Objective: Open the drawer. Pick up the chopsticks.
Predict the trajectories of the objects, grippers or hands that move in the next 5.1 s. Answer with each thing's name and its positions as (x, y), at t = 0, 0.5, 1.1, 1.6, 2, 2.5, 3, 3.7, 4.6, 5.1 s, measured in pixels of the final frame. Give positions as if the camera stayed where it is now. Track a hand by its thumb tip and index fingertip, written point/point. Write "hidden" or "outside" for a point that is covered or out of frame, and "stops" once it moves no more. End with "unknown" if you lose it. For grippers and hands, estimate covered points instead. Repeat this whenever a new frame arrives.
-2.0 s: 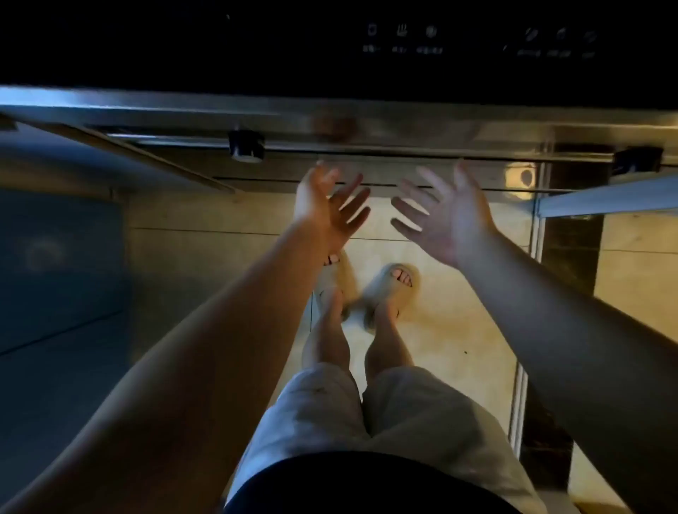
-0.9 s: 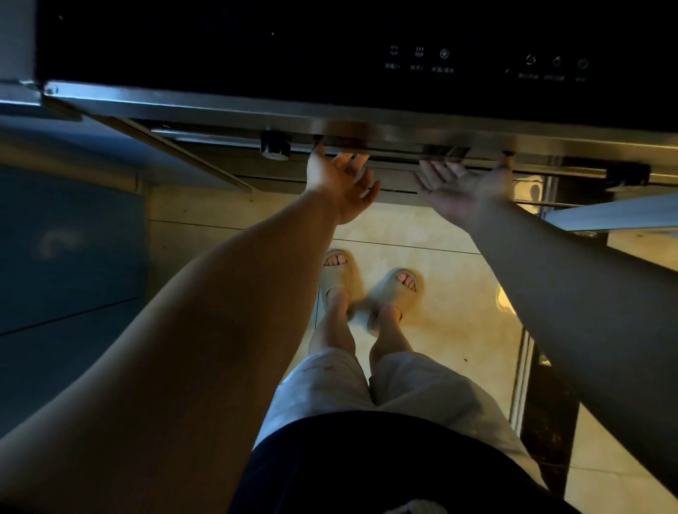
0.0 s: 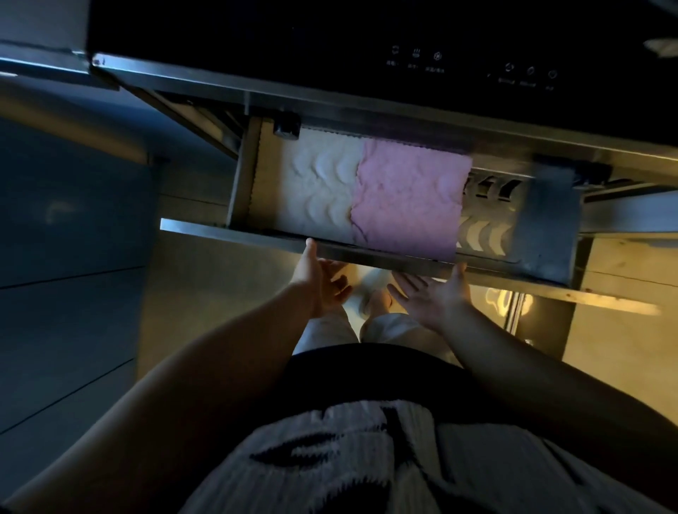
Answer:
steel drawer lined with cloths: (408, 210) (405, 224) (395, 225) stops
left hand: (316, 238)/(349, 259) (320, 268)/(347, 287) (278, 350)/(274, 339) outside outside outside outside outside outside outside
right hand: (457, 256)/(411, 266) (411, 272)/(384, 298) (284, 333)/(274, 311) outside outside outside outside outside outside outside

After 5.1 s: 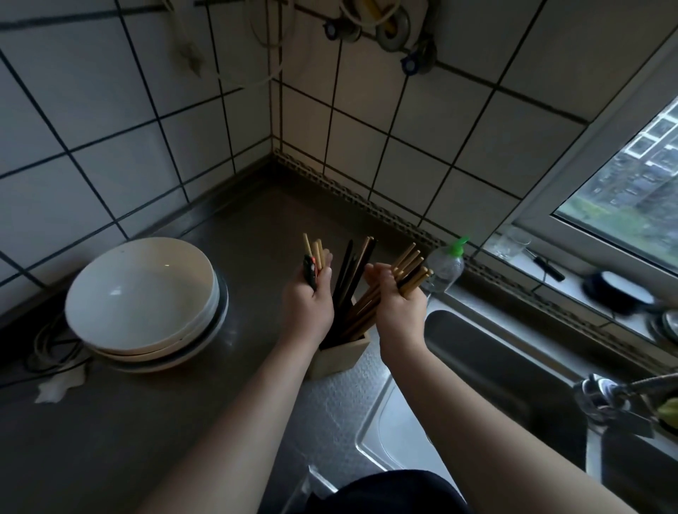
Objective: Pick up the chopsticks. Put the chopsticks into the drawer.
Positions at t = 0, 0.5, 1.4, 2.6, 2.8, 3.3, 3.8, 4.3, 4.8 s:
bunch of green, red and wooden chopsticks: (316, 281) (312, 254) outside hidden hidden hidden hidden hidden outside
large bunch of wooden chopsticks: (383, 295) (445, 267) outside hidden hidden hidden hidden hidden outside
left hand: (327, 268)/(330, 254) (324, 238)/(330, 220) outside unknown
right hand: (387, 270)/(373, 267) (464, 235)/(447, 228) unknown

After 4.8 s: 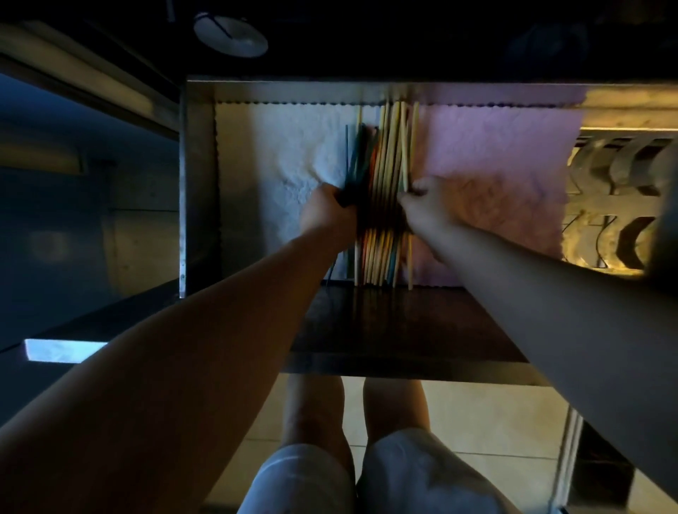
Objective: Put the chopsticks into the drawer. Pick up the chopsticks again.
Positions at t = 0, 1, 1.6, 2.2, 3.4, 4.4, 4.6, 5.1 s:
bunch of green, red and wooden chopsticks: (358, 201) (340, 250) stops
large bunch of wooden chopsticks: (390, 196) (413, 259) stops
few light wooden chopsticks: (411, 196) (537, 267) stops
left hand: (351, 208)/(351, 208) (264, 417)/(186, 248) unknown
right hand: (396, 193)/(399, 192) (425, 393)/(477, 165) unknown

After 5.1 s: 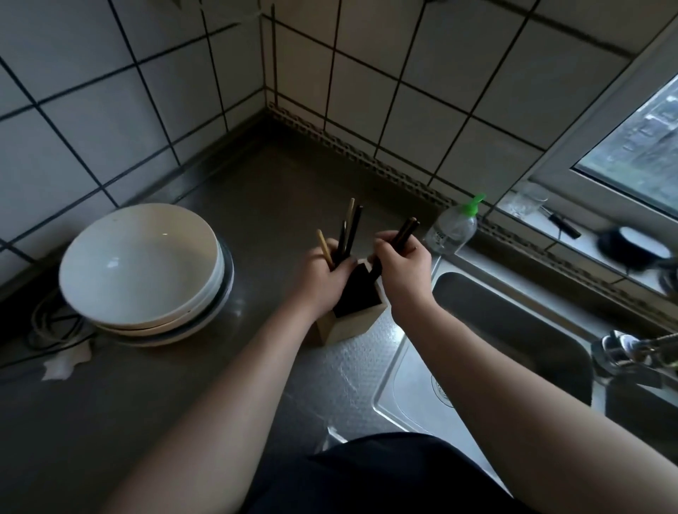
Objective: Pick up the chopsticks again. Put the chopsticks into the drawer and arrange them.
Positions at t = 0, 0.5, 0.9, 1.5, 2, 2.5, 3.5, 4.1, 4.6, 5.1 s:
small bunch of black and wooden chopsticks: (341, 252) (332, 241) (368, 221) (669, 507) outside hidden hidden outside outside outside
small bunch of dark chopsticks: (388, 254) (401, 274) (507, 266) outside hidden hidden hidden outside outside outside
left hand: (354, 255)/(353, 261) (342, 234)/(356, 237) (374, 213)/(392, 207) outside outside unknown
right hand: (378, 242)/(374, 240) (416, 241)/(391, 245) (539, 222)/(502, 214) outside unknown

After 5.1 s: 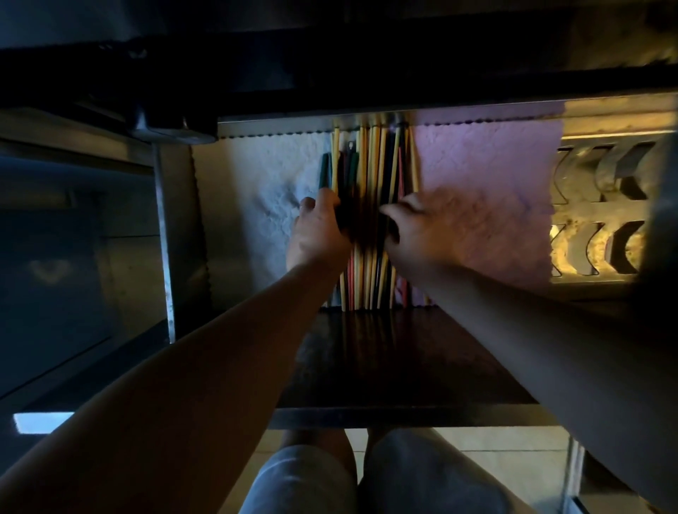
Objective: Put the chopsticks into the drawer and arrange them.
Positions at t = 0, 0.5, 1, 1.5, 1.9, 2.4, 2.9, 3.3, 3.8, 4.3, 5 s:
few light wooden chopsticks: (420, 214) (420, 214) (420, 214) (420, 214) (420, 214) (420, 214) (418, 213) (421, 215) (427, 219) (405, 220) (371, 220)
left hand: (348, 225)/(337, 197) (344, 215)/(330, 216) (341, 211)/(330, 214) (345, 219)/(336, 222) (325, 203)/(330, 202) (350, 218)/(345, 223) (328, 216)/(335, 222) (357, 220)/(351, 218) (372, 229)/(358, 233) (339, 215)/(340, 234) (304, 220)/(311, 228)
right hand: (384, 235)/(378, 209) (378, 237)/(380, 217) (394, 244)/(389, 232) (393, 246)/(389, 239) (399, 244)/(394, 232) (400, 230)/(401, 212) (412, 212)/(418, 205) (415, 204)/(412, 204) (410, 207)/(404, 213) (384, 211)/(380, 213) (351, 221)/(368, 217)

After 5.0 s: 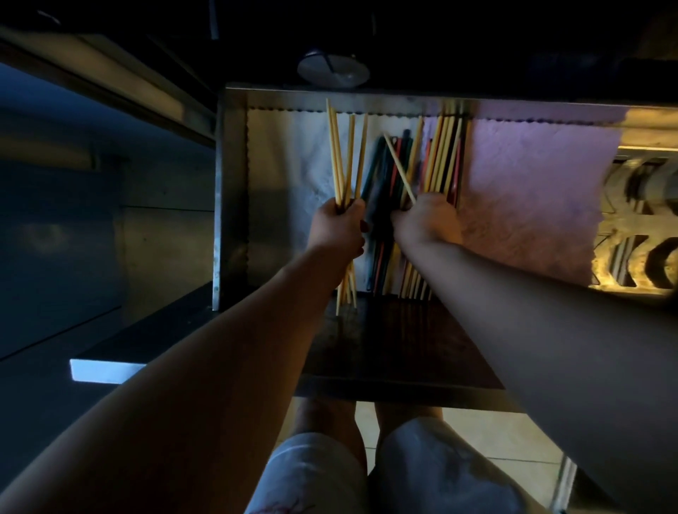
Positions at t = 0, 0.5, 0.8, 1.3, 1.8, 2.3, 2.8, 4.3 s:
large bunch of wooden chopsticks: (432, 201) (432, 201) (432, 201) (437, 203) (447, 199) (403, 206) (369, 212) (453, 208)
few light wooden chopsticks: (417, 210) (437, 205) (473, 209) (499, 211) (510, 212) (479, 212) (444, 215) (516, 212)
left hand: (358, 200)/(362, 210) (365, 207)/(367, 208) (416, 208)/(409, 221) (428, 216)/(407, 210) (450, 217)/(427, 218) (405, 208)/(409, 225) (377, 215)/(383, 221) (446, 218)/(436, 214)
right hand: (402, 207)/(417, 206) (421, 189)/(422, 215) (449, 195)/(456, 218) (472, 201)/(486, 226) (480, 203)/(506, 228) (458, 208)/(455, 219) (433, 211)/(429, 216) (491, 202)/(489, 216)

